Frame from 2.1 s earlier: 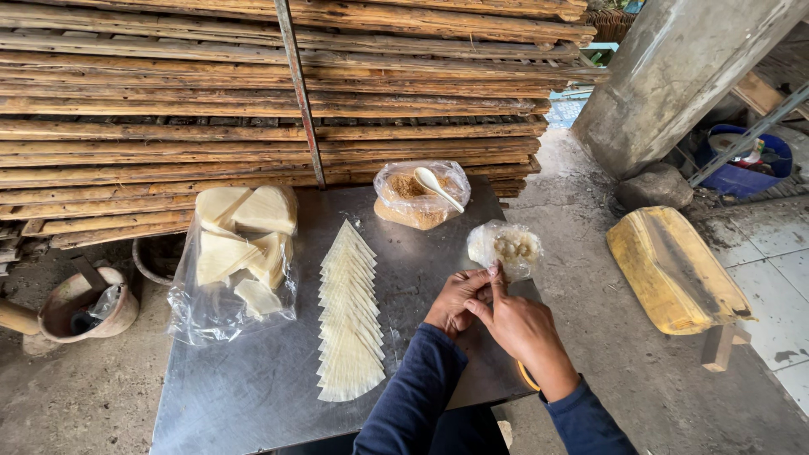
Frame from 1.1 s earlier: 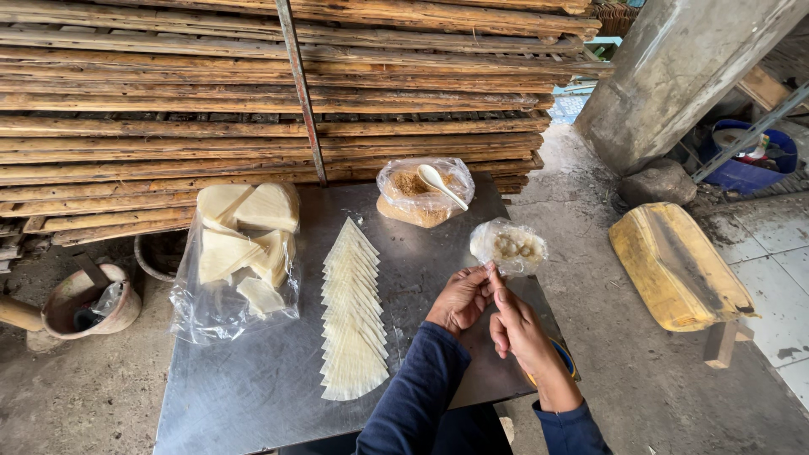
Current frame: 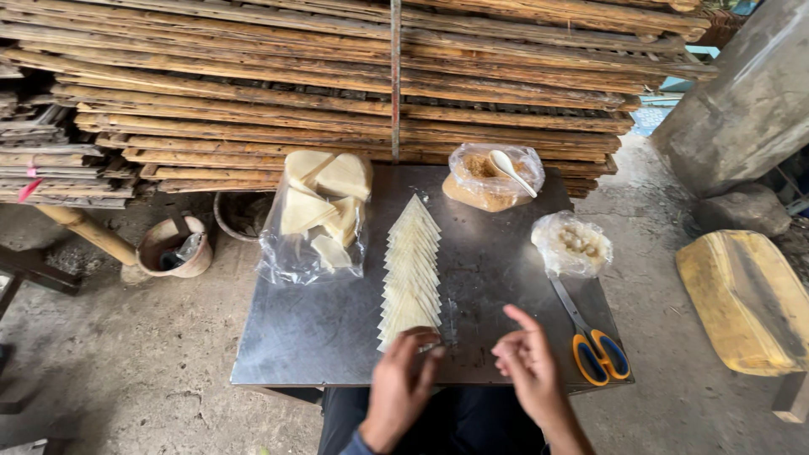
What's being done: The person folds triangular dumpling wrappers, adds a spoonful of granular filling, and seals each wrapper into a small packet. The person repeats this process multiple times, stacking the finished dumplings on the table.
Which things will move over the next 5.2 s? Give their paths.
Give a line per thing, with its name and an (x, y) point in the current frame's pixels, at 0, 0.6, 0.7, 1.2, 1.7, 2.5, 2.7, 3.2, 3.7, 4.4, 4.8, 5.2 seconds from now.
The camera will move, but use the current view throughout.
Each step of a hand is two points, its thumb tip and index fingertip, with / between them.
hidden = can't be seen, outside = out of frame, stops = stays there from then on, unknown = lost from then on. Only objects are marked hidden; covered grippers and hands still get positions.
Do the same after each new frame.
white plastic spoon: (511, 171) (511, 171) (511, 171) (527, 159) (523, 150) (514, 172) (516, 171) (528, 174) (469, 266) (425, 329) (421, 330) (443, 302)
left hand: (437, 352)/(432, 338) (388, 343)/(379, 332) (389, 342)/(377, 331) (392, 341)/(378, 333) (394, 343)/(380, 335) (395, 344)/(380, 334) (395, 343)/(381, 333) (393, 342)/(384, 335) (388, 338)/(381, 335) stops
right hand: (502, 346)/(510, 309) (513, 235)/(522, 207) (531, 198)/(547, 172) (539, 180)/(541, 168) (541, 162)/(535, 152) (536, 173)/(531, 171) (533, 179)/(530, 177) (546, 179)/(541, 176) (499, 274)/(493, 268) (455, 338)/(447, 327) (452, 345)/(440, 333) (468, 323)/(468, 311)

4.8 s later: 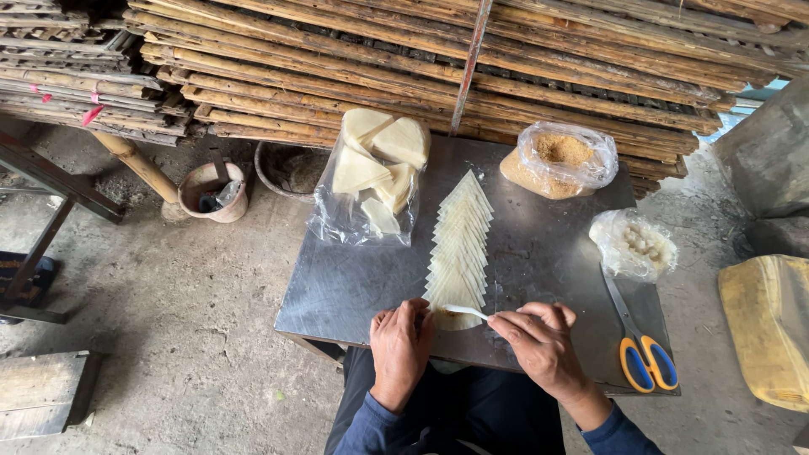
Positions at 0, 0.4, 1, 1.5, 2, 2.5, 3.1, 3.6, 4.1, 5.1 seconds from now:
white plastic spoon: (474, 312) (501, 286) (574, 160) stops
triangular dumpling wrapper: (454, 305) (454, 305) (454, 305) (457, 306) (458, 308) (467, 328) (486, 334) (484, 333) (484, 330) (480, 325)
left hand: (428, 315)/(422, 306) (430, 314)/(424, 307) (433, 313)/(427, 306) (433, 314)/(428, 303) (432, 316)/(426, 304) (445, 334)/(439, 323) (471, 343)/(469, 334) (469, 345)/(471, 331) (477, 348)/(476, 338) (480, 355)/(477, 338)
right hand: (498, 331)/(489, 318) (519, 310)/(521, 298) (593, 191)/(581, 156) (481, 330)/(483, 317) (482, 325)/(483, 319) (492, 349)/(492, 340) (509, 357)/(507, 342) (504, 350)/(506, 337) (494, 351)/(499, 337) (492, 353)/(485, 339)

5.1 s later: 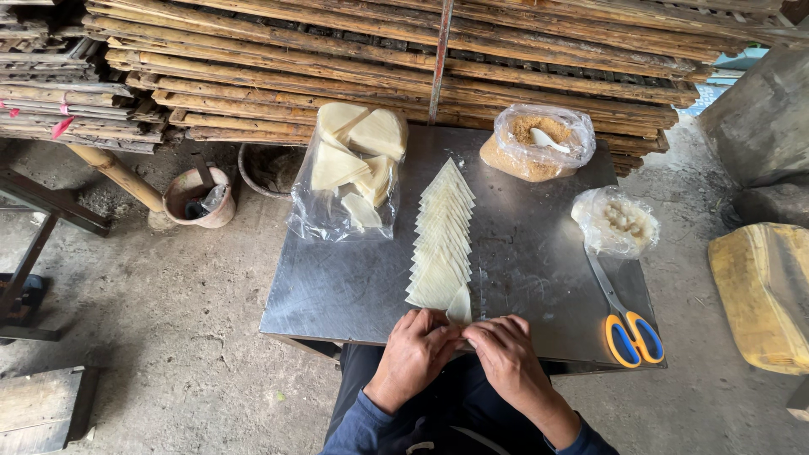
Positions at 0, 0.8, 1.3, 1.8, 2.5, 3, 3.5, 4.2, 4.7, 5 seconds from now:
triangular dumpling wrapper: (460, 316) (466, 310) (462, 311) (463, 308) (461, 307) (460, 308) (468, 315) (472, 293) (469, 279) (472, 320)
left hand: (461, 346)/(457, 329) (456, 319)/(452, 313) (453, 325)/(451, 316) (453, 315)/(451, 313) (453, 315)/(449, 308) (454, 310)/(451, 303) (461, 323)/(457, 317) (436, 303)/(438, 284) (428, 297)/(428, 279) (417, 294)/(410, 278)
right hand: (475, 343)/(467, 330) (470, 330)/(466, 317) (463, 335)/(467, 316) (463, 326)/(465, 315) (463, 325)/(465, 311) (466, 320)/(467, 306) (475, 346)/(476, 319) (458, 314)/(480, 262) (472, 291)/(476, 268) (483, 331)/(485, 314)

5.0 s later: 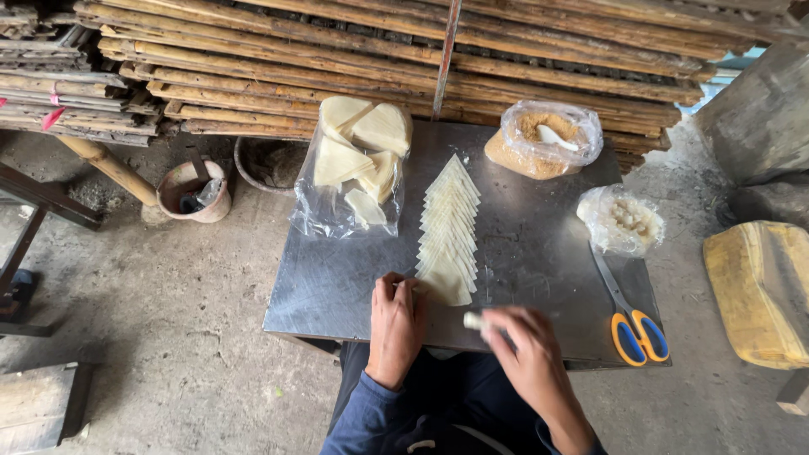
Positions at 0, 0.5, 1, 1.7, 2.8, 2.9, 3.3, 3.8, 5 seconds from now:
triangular dumpling wrapper: (445, 283) (445, 283) (445, 283) (438, 279) (487, 252) (512, 243) (489, 284) (486, 306) (486, 306)
left hand: (421, 295)/(414, 279) (429, 294)/(421, 282) (427, 289)/(420, 287) (415, 285)/(416, 273) (424, 299)/(428, 282) (424, 300)/(428, 283) (451, 307)/(446, 291) (460, 312)/(453, 297) (459, 317)/(450, 309)
right hand: (488, 332)/(490, 316) (467, 357)/(471, 340) (446, 323)/(448, 301) (454, 283)/(449, 272) (504, 247)/(504, 244) (525, 237)/(526, 233) (486, 304)/(487, 296) (512, 286)/(519, 268) (588, 142)/(582, 143)

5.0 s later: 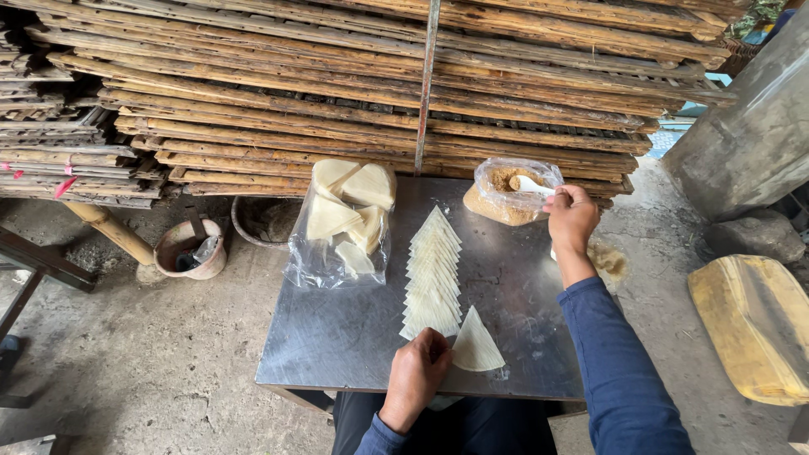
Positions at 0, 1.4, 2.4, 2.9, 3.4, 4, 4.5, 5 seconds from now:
white plastic spoon: (538, 188) (496, 346) (542, 272) (527, 192) stops
left hand: (450, 354)/(441, 347) (447, 348)/(440, 342) (449, 345)/(444, 339) (456, 350)/(447, 340) (458, 351)/(450, 341) (468, 347)/(464, 341) (469, 354)/(465, 340) (470, 355)/(471, 345)
right hand: (560, 189)/(555, 189) (532, 350)/(526, 340) (575, 290)/(572, 284) (540, 219)/(544, 188) (507, 372)/(507, 357) (499, 365)/(498, 355) (488, 362)/(489, 345) (483, 366)/(481, 352)

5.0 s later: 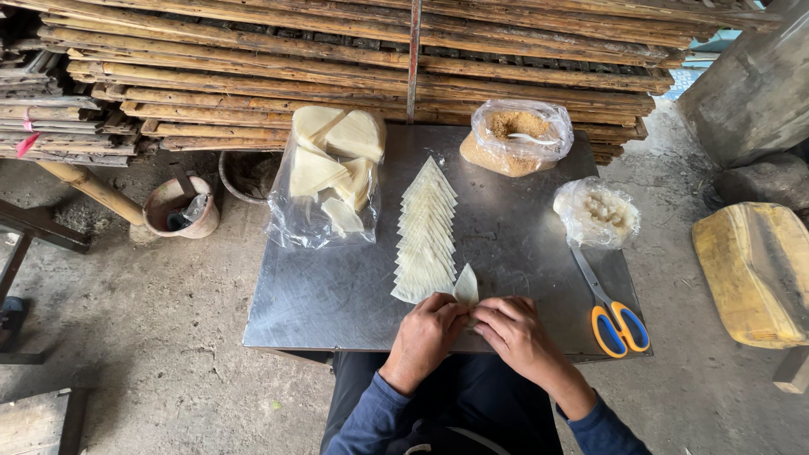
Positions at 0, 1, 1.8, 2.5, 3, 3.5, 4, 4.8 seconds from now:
right hand: (477, 329)/(476, 315) (480, 321)/(474, 309) (477, 308)/(478, 301) (474, 323)/(476, 304) (473, 317)/(475, 306) (473, 319)/(476, 310) (473, 314)/(474, 307) (473, 310)/(473, 301)

